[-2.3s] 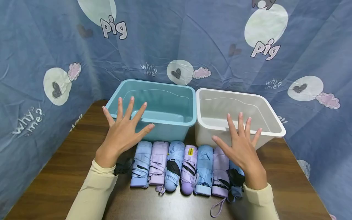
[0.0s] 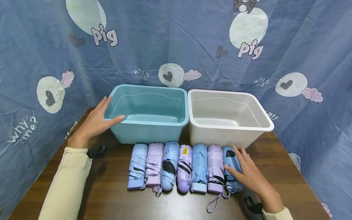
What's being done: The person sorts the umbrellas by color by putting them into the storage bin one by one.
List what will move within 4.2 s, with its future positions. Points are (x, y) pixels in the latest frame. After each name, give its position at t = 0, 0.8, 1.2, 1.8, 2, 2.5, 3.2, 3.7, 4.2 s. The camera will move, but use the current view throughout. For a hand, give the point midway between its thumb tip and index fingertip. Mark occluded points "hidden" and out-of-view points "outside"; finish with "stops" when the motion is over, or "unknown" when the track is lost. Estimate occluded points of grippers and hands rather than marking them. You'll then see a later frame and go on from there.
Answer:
blue folded umbrella with black patch: (232, 169) (231, 169) (231, 168) (233, 169) (233, 169) (234, 168) (235, 165) (229, 159) (202, 131)
right hand: (224, 154) (218, 159) (219, 160) (222, 160) (220, 162) (222, 163) (223, 160) (220, 155) (193, 127)

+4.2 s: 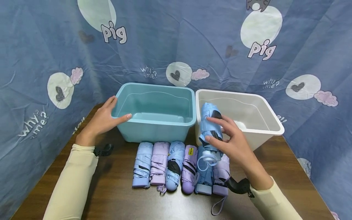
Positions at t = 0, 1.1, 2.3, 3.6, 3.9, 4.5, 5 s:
blue folded umbrella with black patch: (211, 133) (160, 95) (142, 109) (142, 115) stops
right hand: (201, 128) (153, 89) (134, 102) (132, 103) (137, 104) (157, 110) (178, 119)

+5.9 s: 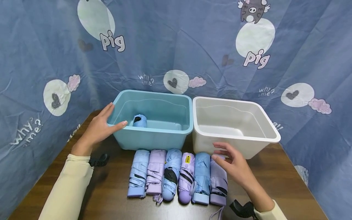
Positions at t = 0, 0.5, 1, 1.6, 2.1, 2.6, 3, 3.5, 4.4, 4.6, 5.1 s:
lilac folded umbrella: (219, 179) (219, 179) (219, 179) (215, 178) (216, 178) (219, 177) (220, 178) (225, 178) (230, 175) (232, 171) (233, 152)
right hand: (208, 150) (213, 158) (214, 165) (211, 165) (206, 166) (209, 166) (212, 167) (216, 167) (222, 163) (225, 158) (226, 139)

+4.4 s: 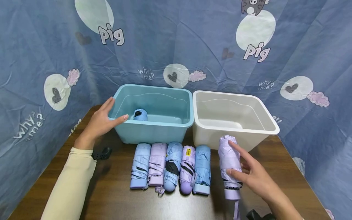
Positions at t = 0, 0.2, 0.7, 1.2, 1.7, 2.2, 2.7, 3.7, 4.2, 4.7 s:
lilac folded umbrella: (230, 166) (231, 163) (232, 144) (229, 120) (220, 105) (213, 107) (209, 114) (202, 119) stops
right hand: (222, 155) (224, 151) (226, 132) (223, 108) (215, 94) (211, 97) (205, 105) (203, 112) (202, 110) (206, 104)

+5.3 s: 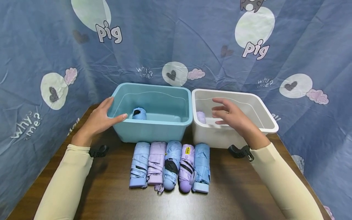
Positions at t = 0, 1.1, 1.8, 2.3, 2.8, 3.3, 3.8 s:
right hand: (207, 106) (203, 137) (201, 151) (199, 155) (195, 155) (192, 154) (191, 153)

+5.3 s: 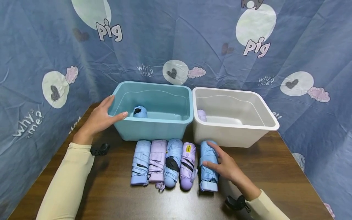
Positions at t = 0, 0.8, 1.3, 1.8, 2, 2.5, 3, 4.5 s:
light blue folded umbrella: (209, 166) (208, 167) (206, 166) (203, 162) (203, 158) (197, 144) (188, 125) (155, 99)
right hand: (200, 151) (199, 151) (196, 151) (194, 145) (193, 142) (187, 128) (179, 110) (152, 85)

